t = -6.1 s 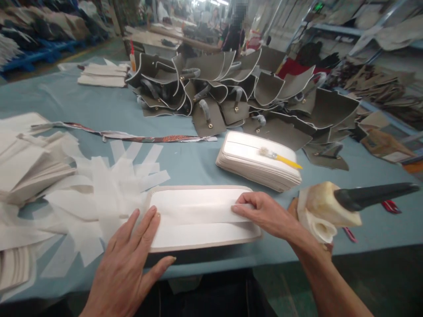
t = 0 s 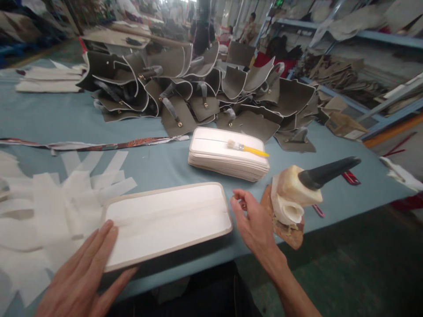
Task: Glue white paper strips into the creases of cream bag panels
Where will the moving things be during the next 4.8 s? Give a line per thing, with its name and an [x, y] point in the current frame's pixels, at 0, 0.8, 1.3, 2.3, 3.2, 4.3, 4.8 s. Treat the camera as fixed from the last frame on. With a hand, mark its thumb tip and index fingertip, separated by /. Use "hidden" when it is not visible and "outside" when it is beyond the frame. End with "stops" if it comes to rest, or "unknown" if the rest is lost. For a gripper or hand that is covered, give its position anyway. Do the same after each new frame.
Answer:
white paper strip: [169, 221] [171, 212] [168, 208] stops
left hand: [123, 271]/[114, 235] [128, 269]/[112, 232] [201, 260]/[186, 219] [136, 270]/[121, 230] [96, 276]/[97, 242] [146, 219]/[138, 186] unknown
right hand: [234, 199]/[233, 193] [199, 243]/[208, 209] [199, 243]/[208, 210] [199, 243]/[205, 210] [217, 244]/[223, 208] [157, 221]/[166, 184] [195, 209]/[200, 178]

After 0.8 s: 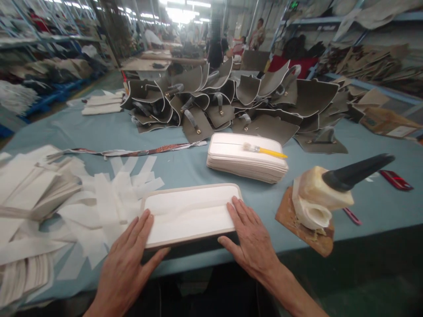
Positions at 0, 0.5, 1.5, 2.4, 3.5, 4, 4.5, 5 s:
left hand: [162, 248]/[152, 215] [222, 246]/[208, 209] [168, 248]/[157, 215] [140, 249]/[142, 222] [175, 209]/[168, 182] unknown
right hand: [220, 234]/[228, 204] [220, 234]/[227, 205] [220, 235]/[225, 204] [236, 235]/[242, 202] [184, 211]/[190, 181] [215, 203]/[220, 176] [275, 150]/[274, 144] [270, 151]/[269, 151]

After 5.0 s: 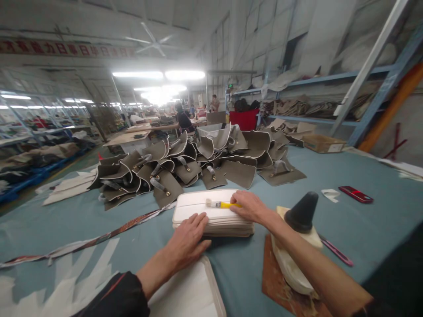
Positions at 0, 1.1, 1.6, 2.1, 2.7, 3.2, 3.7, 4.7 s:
yellow-handled glue brush: [225, 205] [214, 198] [192, 197] [207, 195] [254, 184] [210, 188] [200, 184] [282, 219]
left hand: [206, 242]/[211, 220] [210, 252]/[209, 227] [211, 253]/[208, 227] [212, 250]/[211, 227] [210, 244]/[211, 221] [213, 250]/[210, 227] [210, 245]/[210, 228] [207, 221]/[208, 223]
right hand: [234, 206]/[233, 206] [208, 189]/[218, 196] [186, 191]/[191, 202] [207, 191]/[209, 199] [250, 182]/[254, 190] [208, 190]/[212, 195] [195, 177]/[199, 186] [293, 211]/[277, 214]

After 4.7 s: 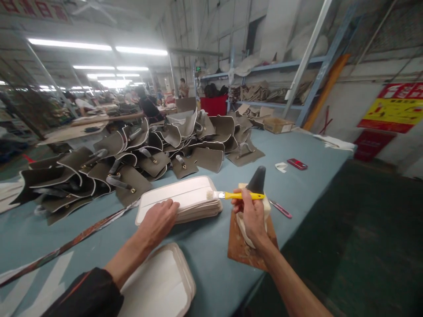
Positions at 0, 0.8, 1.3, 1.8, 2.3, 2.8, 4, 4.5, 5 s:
yellow-handled glue brush: [235, 195] [234, 206] [209, 199] [209, 197] [208, 197] [208, 197] [198, 189] [196, 198] [196, 198]
cream bag panel: [177, 195] [181, 198] [182, 198] [182, 197] [181, 198] [183, 206] [101, 180] [70, 263] [111, 302]
left hand: [172, 212]/[174, 214] [154, 215]/[152, 207] [141, 214]/[141, 216] [144, 206]/[143, 207] [151, 191]/[150, 189] [145, 202]/[145, 203] outside/[37, 196] outside outside
right hand: [243, 187]/[233, 192] [239, 197]/[232, 203] [213, 194]/[211, 197] [213, 193]/[211, 196] [212, 191]/[210, 195] [212, 192]/[209, 196] [195, 179]/[199, 189] [186, 197]/[185, 215] [145, 292]/[170, 287]

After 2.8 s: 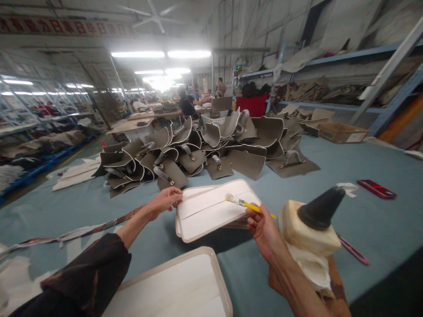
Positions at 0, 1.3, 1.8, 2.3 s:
yellow-handled glue brush: [251, 206] [242, 195] [237, 204] [237, 204]
cream bag panel: [218, 208] [155, 169] [123, 242] [134, 311]
left hand: [186, 196]/[184, 196] [93, 188]/[115, 176] [38, 261]/[73, 231] outside
right hand: [258, 202]/[253, 206] [243, 185]/[243, 195] [234, 203]/[229, 221] [196, 300]/[214, 299]

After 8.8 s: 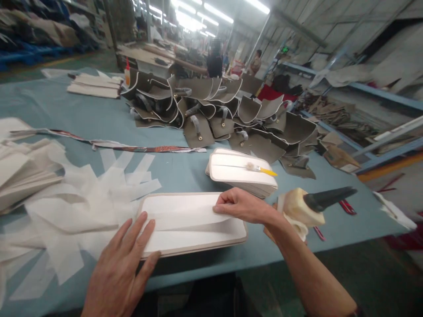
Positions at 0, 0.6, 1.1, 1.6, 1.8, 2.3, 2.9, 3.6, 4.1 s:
white paper strip: [188, 217] [199, 216] [196, 217] [193, 217] [198, 214] stops
right hand: [214, 209]/[222, 216] [234, 205]/[240, 213] [235, 205]/[241, 212] [246, 206]/[248, 202] [210, 241]/[216, 205] [220, 244]/[228, 215] [219, 244]/[228, 215] [178, 262]/[186, 219] [223, 228]/[221, 216]

